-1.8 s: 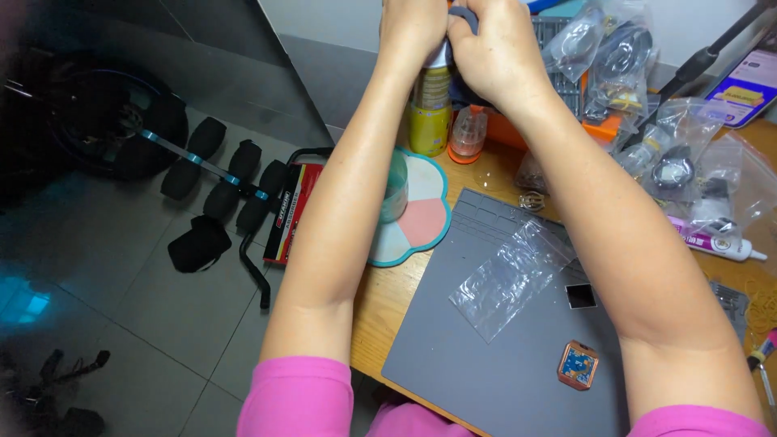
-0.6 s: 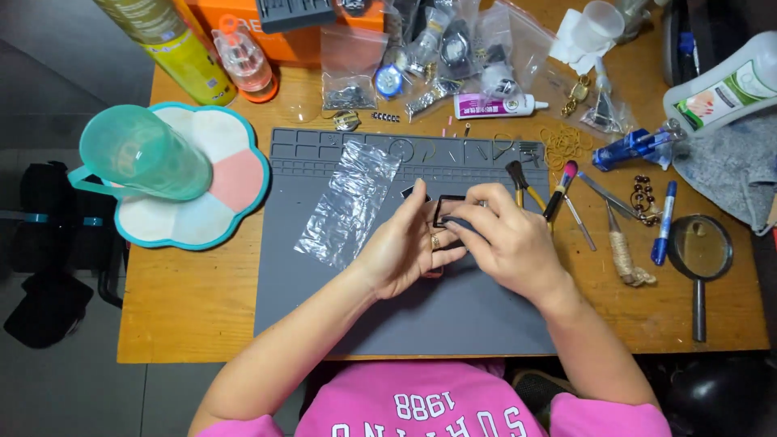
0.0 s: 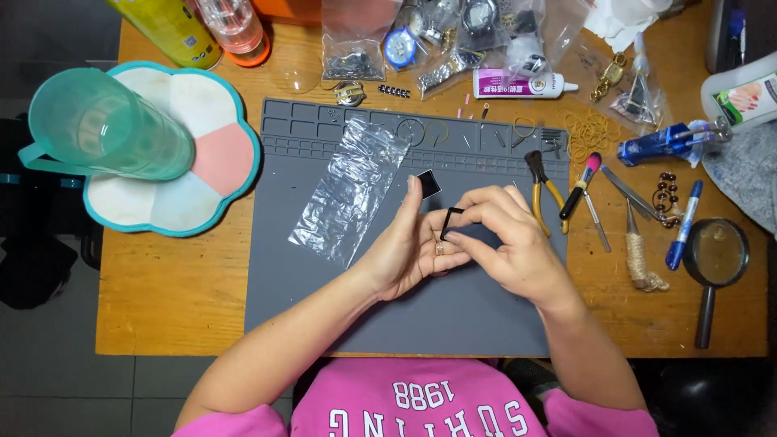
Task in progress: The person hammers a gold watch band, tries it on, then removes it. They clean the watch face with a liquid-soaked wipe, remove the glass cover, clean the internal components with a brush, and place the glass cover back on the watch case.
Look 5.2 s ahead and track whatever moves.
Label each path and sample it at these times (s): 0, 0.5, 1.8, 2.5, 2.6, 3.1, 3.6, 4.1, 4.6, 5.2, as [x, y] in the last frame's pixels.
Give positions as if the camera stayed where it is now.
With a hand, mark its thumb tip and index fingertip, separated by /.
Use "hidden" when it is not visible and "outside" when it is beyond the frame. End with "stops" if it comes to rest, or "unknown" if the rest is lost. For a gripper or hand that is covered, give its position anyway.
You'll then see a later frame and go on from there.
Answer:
dark blue cleaning cloth: hidden [471, 246] [512, 220] [490, 228] [490, 231] [494, 230] [485, 230] [496, 227] [546, 208] [555, 208]
black-framed glass watch cover: [455, 225] [454, 216] [453, 212] [462, 215] [471, 222] [470, 237] [458, 204] [457, 205] [339, 196] [342, 196]
left hand: [415, 185]/[479, 220] [400, 174]/[475, 206] [457, 221]/[478, 209] [455, 232]/[470, 216] [462, 243]/[479, 223] [469, 252]/[485, 232] [448, 215]/[462, 206] [437, 209]/[452, 199] [333, 200]/[321, 200] [419, 200]/[404, 172]
right hand: [451, 227]/[461, 222] [451, 214]/[455, 197] [511, 189]/[515, 197] [470, 218]/[473, 199] [466, 224]/[479, 210] [471, 214]/[482, 222] [467, 211]/[475, 184] [490, 198]/[494, 186] [543, 176]/[553, 174] [550, 182]/[553, 177]

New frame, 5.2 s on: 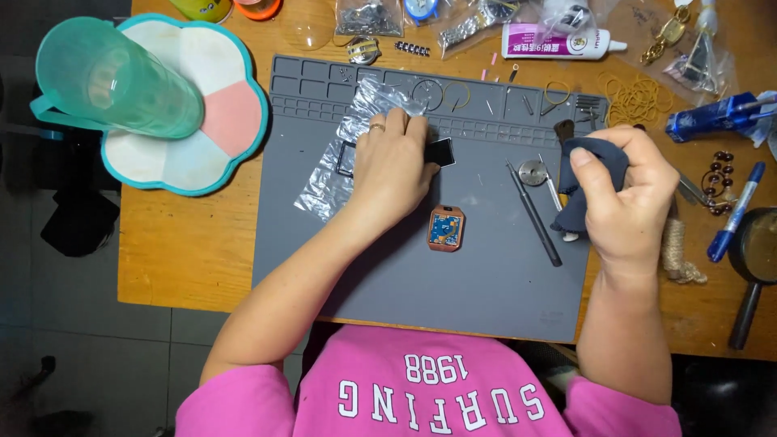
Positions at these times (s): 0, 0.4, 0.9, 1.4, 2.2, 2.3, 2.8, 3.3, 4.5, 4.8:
dark blue cleaning cloth: [583, 182] [557, 189] [506, 203] [498, 205] [515, 200] [513, 198] [543, 208] [509, 217] [511, 228] [509, 219]
square watch display panel: [439, 152] [464, 144] hidden hidden [490, 192] [495, 192] [475, 178] [480, 181] [485, 195] [485, 201]
left hand: [434, 168]/[419, 137] [447, 150]/[455, 149] [469, 221]/[490, 195] [469, 218]/[487, 188] [465, 216]/[476, 194] [463, 221]/[476, 195] [466, 187]/[473, 175] [468, 187]/[475, 178] [469, 213]/[486, 201] [459, 221]/[481, 199]
right hand: [579, 152]/[584, 147] [545, 163]/[561, 154] [482, 188]/[492, 179] [483, 185]/[484, 178] [495, 187]/[494, 173] [488, 192]/[496, 174] [521, 176]/[511, 148] [481, 189]/[488, 178] [476, 202]/[496, 201] [498, 170]/[504, 201]

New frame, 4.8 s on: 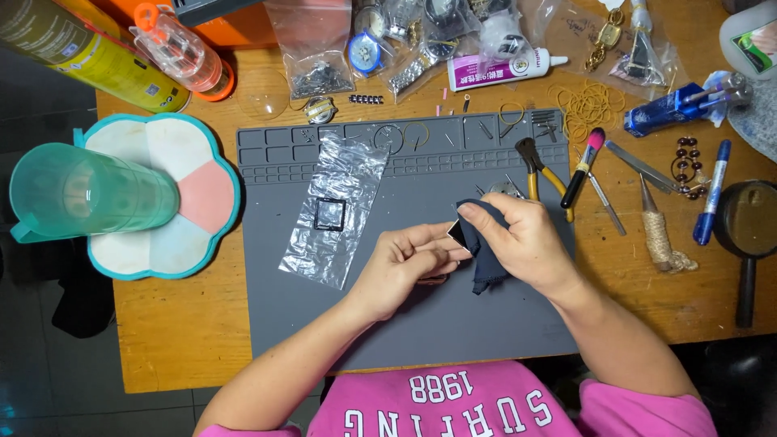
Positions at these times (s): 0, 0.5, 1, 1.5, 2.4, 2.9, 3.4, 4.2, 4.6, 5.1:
dark blue cleaning cloth: [486, 249] [480, 256] [498, 243] [488, 258] [478, 242] [476, 245] [531, 203] [488, 262] [517, 240] [603, 244]
square watch display panel: [460, 233] [454, 225] [448, 217] [447, 210] [451, 222] [451, 229] [345, 193] stops
rose-gold watch case with blue circuit board: [432, 278] [432, 278] [432, 278] [432, 278] [432, 278] [432, 278] [432, 278] [435, 249] [458, 234] [433, 225]
left hand: [439, 258]/[458, 231] [448, 257]/[459, 233] [434, 224]/[442, 218] [429, 214]/[437, 197] [445, 242]/[453, 217] [443, 246]/[451, 224] [319, 204]/[323, 199] [436, 274]/[425, 226] [464, 267]/[453, 201] [441, 253]/[421, 202]
right hand: [465, 204]/[478, 231] [455, 225]/[470, 232] [471, 211]/[475, 196] [462, 217]/[458, 205] [462, 214]/[465, 205] [456, 215]/[456, 212] [526, 165]/[542, 153] [465, 234]/[449, 227] [491, 212]/[490, 201] [579, 209]/[580, 202]

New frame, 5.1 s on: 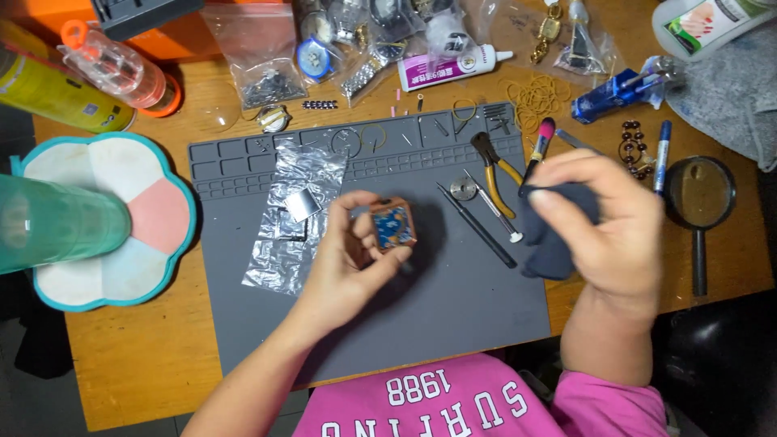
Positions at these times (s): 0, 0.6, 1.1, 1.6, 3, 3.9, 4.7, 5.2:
dark blue cleaning cloth: [554, 231] [564, 273] [575, 200] stops
rose-gold watch case with blue circuit board: [392, 226] [358, 209] [369, 220] [363, 218] [386, 227] [390, 234] [402, 239] [400, 245]
slim black pry tool: [478, 227] [478, 227] [478, 227] [453, 253] [452, 246] [459, 255] [457, 260] [463, 261]
left hand: [402, 254]/[379, 204] [365, 219]/[365, 181] [335, 199]/[382, 189] [377, 216]/[384, 193] [395, 258]/[402, 199] [376, 212]/[413, 204] [389, 220]/[421, 212] [392, 220]/[425, 217]
right hand: [528, 199]/[529, 192] [571, 253]/[575, 245] [482, 220]/[489, 212] [450, 239]/[434, 218] [437, 234]/[417, 216] [432, 240]/[413, 218] [427, 242]/[411, 216] [432, 246]/[419, 230]

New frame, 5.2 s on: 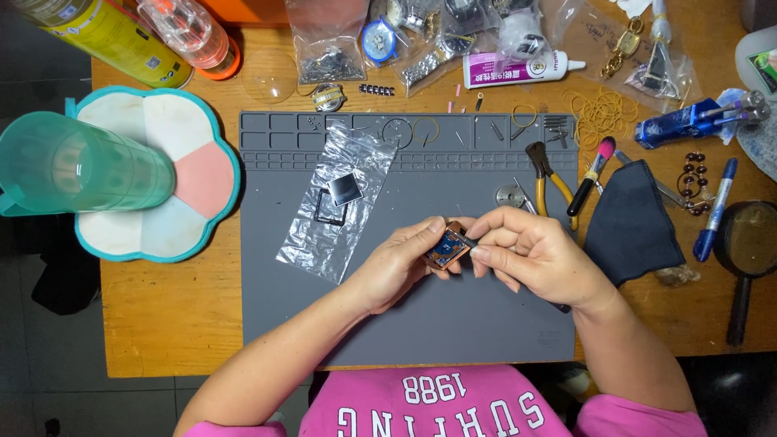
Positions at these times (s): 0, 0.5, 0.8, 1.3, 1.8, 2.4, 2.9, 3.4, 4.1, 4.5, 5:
rose-gold watch case with blue circuit board: [448, 246] [432, 250] [436, 252] [440, 257] [447, 255] [464, 224] [460, 234] [465, 234] [467, 237] [465, 245] [455, 245]
slim black pry tool: [512, 273] [506, 274] [500, 279] [496, 282] [505, 279] [520, 267] [523, 272] [523, 274] [522, 274] [528, 275] [516, 279]
left hand: [441, 219]/[472, 221] [421, 208]/[469, 214] [429, 211]/[473, 219] [438, 212]/[479, 226] [443, 221]/[461, 236] [451, 237]/[465, 191] [446, 235]/[471, 201] [453, 236]/[480, 208] [455, 238]/[483, 211] [452, 233]/[484, 218] [447, 222]/[483, 229]
right hand: [479, 252]/[467, 234] [473, 254]/[465, 245] [466, 262]/[457, 253] [458, 267]/[447, 257] [468, 252]/[452, 230] [490, 228]/[481, 214] [487, 240]/[477, 228] [486, 245]/[474, 232] [487, 249]/[474, 236] [492, 248]/[478, 233] [482, 254]/[470, 244]

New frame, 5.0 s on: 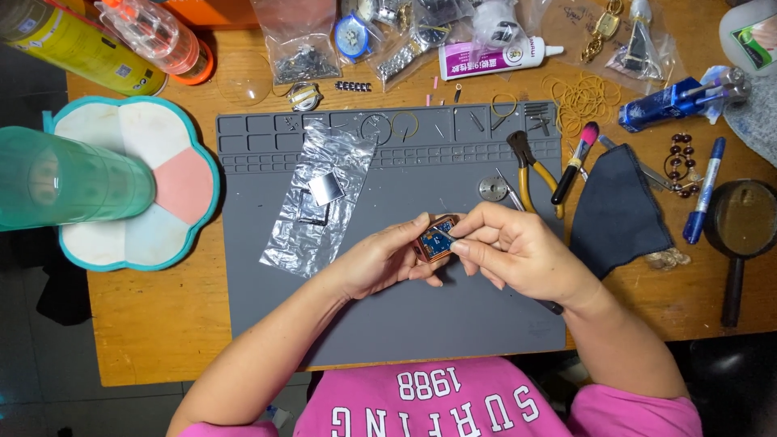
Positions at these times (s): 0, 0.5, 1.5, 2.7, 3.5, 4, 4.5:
rose-gold watch case with blue circuit board: [437, 239] [438, 245] [435, 247] [428, 206] [439, 209] stops
slim black pry tool: [498, 271] [499, 274] [487, 290] [468, 277] stops
pink-tipped brush with black handle: [575, 163] [575, 163] [575, 163] [572, 170] [529, 227] [513, 242] [494, 244]
left hand: [426, 216]/[465, 221] [434, 215]/[454, 261] [435, 215]/[466, 243] [406, 210]/[440, 179] [421, 216]/[439, 175] stops
right hand: [463, 247]/[451, 237] [460, 255]/[447, 248] [446, 266]/[436, 266] [583, 182]/[557, 164] [504, 227]/[507, 224] [500, 239]/[506, 239] [490, 243]/[495, 235]

